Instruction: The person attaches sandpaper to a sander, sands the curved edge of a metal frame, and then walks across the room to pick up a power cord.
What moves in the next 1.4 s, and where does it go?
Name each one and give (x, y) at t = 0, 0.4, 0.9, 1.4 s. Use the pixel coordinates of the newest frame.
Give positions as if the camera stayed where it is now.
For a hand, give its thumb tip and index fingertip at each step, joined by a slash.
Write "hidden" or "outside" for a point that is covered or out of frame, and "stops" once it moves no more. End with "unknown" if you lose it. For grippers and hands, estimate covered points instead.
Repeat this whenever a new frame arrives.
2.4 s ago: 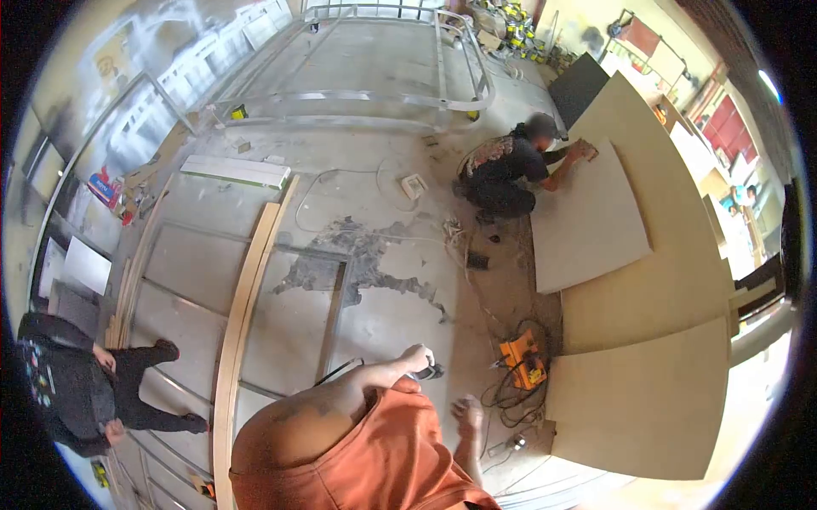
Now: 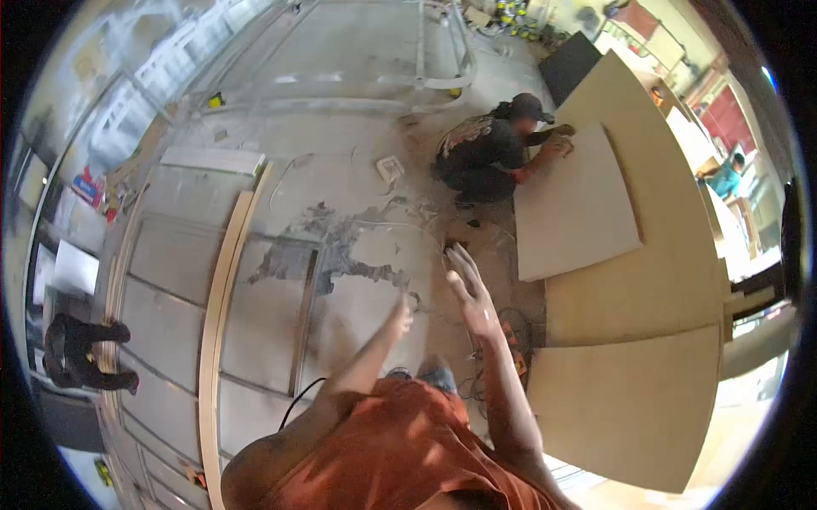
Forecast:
left hand: (410, 283)/(416, 286) (411, 193)/(419, 192) (361, 129)/(370, 139) (404, 66)/(404, 72)
right hand: (455, 270)/(452, 250) (437, 222)/(428, 222) (480, 183)/(476, 186) (443, 118)/(438, 122)

